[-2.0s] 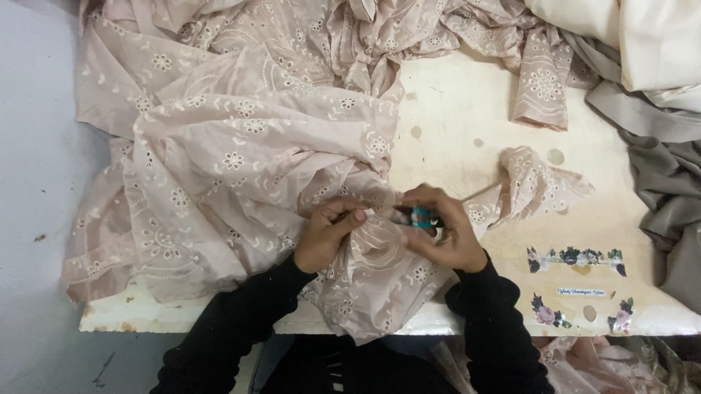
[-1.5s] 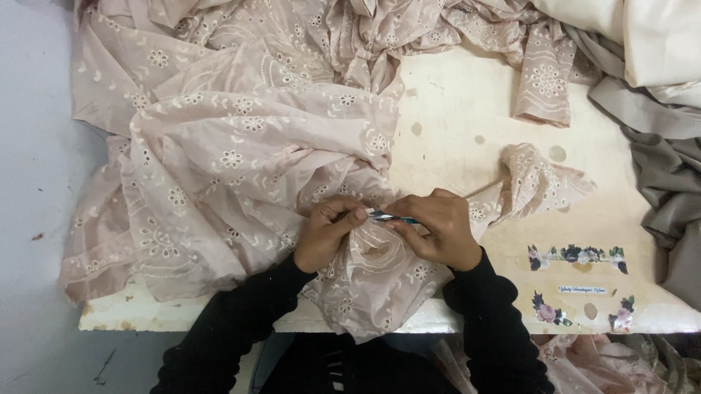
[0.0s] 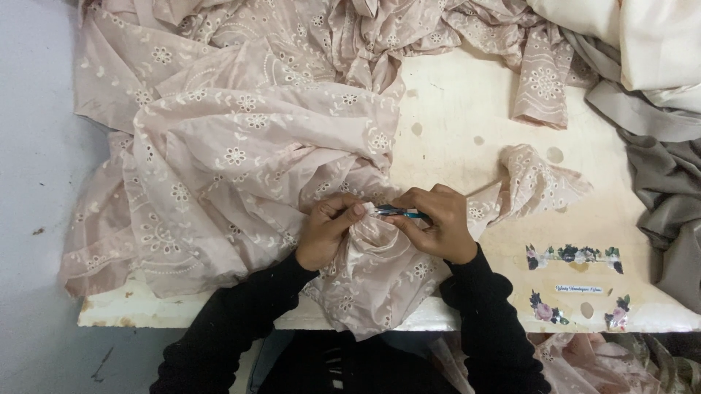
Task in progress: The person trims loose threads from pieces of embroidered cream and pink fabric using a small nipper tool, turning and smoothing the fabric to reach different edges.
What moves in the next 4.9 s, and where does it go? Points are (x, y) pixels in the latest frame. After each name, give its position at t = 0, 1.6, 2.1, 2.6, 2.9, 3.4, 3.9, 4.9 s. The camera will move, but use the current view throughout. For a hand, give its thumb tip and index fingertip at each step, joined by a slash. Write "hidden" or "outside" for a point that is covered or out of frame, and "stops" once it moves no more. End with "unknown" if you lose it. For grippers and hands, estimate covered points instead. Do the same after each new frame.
teal thread nippers: (401, 212) (413, 208) (396, 284) (494, 246) (493, 266) (385, 245) (420, 276) (350, 288)
pink embroidered garment: (296, 206) (294, 203) (298, 205) (284, 183) (285, 203) (282, 209) (287, 217) (285, 230)
left hand: (365, 204)/(369, 210) (353, 196)/(355, 199) (285, 241)/(268, 199) (145, 168)/(164, 136) (285, 280)/(277, 253) (323, 265)/(323, 259) (345, 283)/(335, 263) (352, 297)/(357, 272)
right hand: (384, 214)/(391, 205) (395, 206)/(400, 195) (386, 284)/(380, 271) (493, 250)/(481, 226) (461, 268)/(468, 244) (356, 248)/(359, 245) (391, 266)/(388, 249) (355, 289)/(360, 281)

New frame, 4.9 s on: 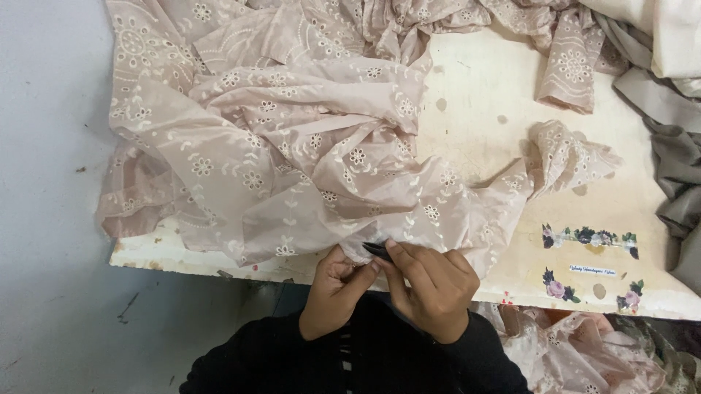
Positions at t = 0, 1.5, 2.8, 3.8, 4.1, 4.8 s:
teal thread nippers: (379, 251) (408, 267) (684, 287) (462, 137) (451, 143) (403, 173)
pink embroidered garment: (318, 192) (323, 189) (335, 249) (345, 197) (344, 190) (340, 200)
left hand: (377, 264)/(382, 241) (361, 255)/(368, 218) (126, 212)/(121, 215) (389, 165)/(370, 141) (385, 163)/(360, 153) (382, 174)/(362, 161)
right hand: (383, 252)/(390, 244) (406, 267)/(416, 252) (625, 251)/(650, 234) (431, 136)/(443, 119) (427, 135)/(432, 125) (388, 165)/(391, 158)

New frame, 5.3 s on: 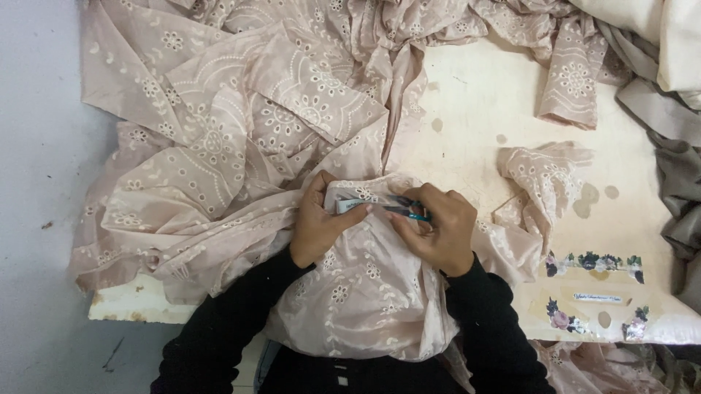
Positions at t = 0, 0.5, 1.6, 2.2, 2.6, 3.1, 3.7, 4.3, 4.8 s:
teal thread nippers: (409, 209) (397, 208) (424, 197) (394, 247) (381, 217) (382, 215) (379, 217) (380, 222) (377, 224)
left hand: (375, 206)/(347, 191) (375, 209)/(348, 198) (383, 223)/(356, 211) (376, 222)/(349, 213) (376, 220)/(349, 210) (376, 221)/(351, 212) (375, 221)/(351, 212) (375, 226)/(343, 215) (373, 229)/(342, 215)
right hand: (384, 211)/(401, 194) (381, 208)/(391, 202) (400, 195)/(405, 189) (390, 232)/(381, 222) (384, 222)/(385, 214) (383, 219)/(384, 211) (386, 216)/(385, 216) (383, 222)/(386, 219) (383, 222)/(383, 220)

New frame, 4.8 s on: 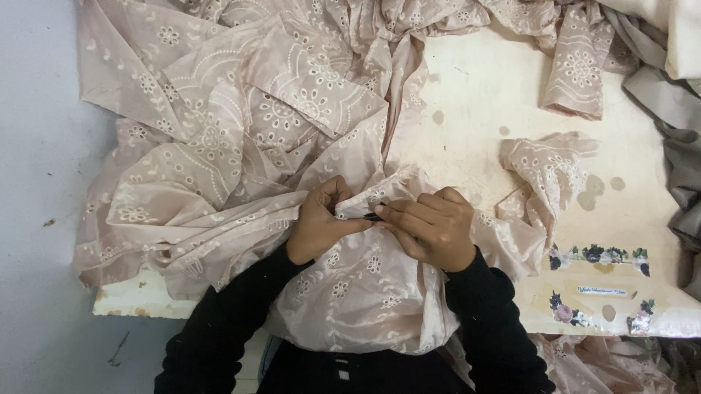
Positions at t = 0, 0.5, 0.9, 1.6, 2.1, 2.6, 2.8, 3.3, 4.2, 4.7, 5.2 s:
teal thread nippers: (375, 217) (375, 214) (376, 215) (490, 173) (442, 186) (485, 199) (492, 213) (462, 237) (460, 242) (427, 248) (430, 247)
pink embroidered garment: (329, 252) (329, 253) (330, 254) (336, 251) (337, 238) (338, 236) (342, 253) (351, 254) (340, 258) stops
left hand: (371, 222)/(340, 209) (372, 220)/(342, 209) (372, 220)/(341, 209) (374, 216)/(342, 207) (319, 180)/(288, 178) (337, 166)/(340, 139) (410, 204)/(422, 181) (406, 209)/(399, 176) (392, 226)/(379, 207) (385, 225)/(374, 205) (384, 225)/(376, 205)
right hand: (380, 215)/(380, 213) (381, 213)/(381, 212) (381, 214)/(382, 213) (454, 166)/(478, 151) (421, 203)/(431, 181) (450, 202)/(451, 188) (453, 208)/(455, 199) (422, 224)/(427, 216) (431, 224)/(432, 227) (402, 241)/(414, 243) (406, 238)/(414, 240)

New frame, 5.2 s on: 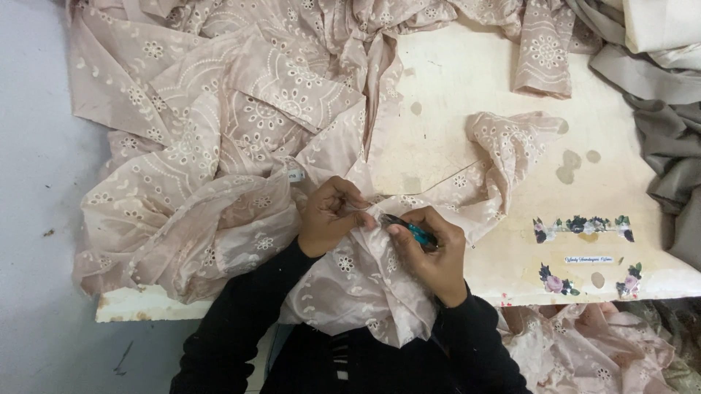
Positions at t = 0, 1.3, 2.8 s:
teal thread nippers: (412, 230) (419, 223) (392, 265)
left hand: (370, 216)/(360, 198) (374, 224)/(362, 201) (387, 232)/(387, 217)
right hand: (388, 224)/(397, 225) (397, 221)/(410, 209) (395, 244)/(388, 242)

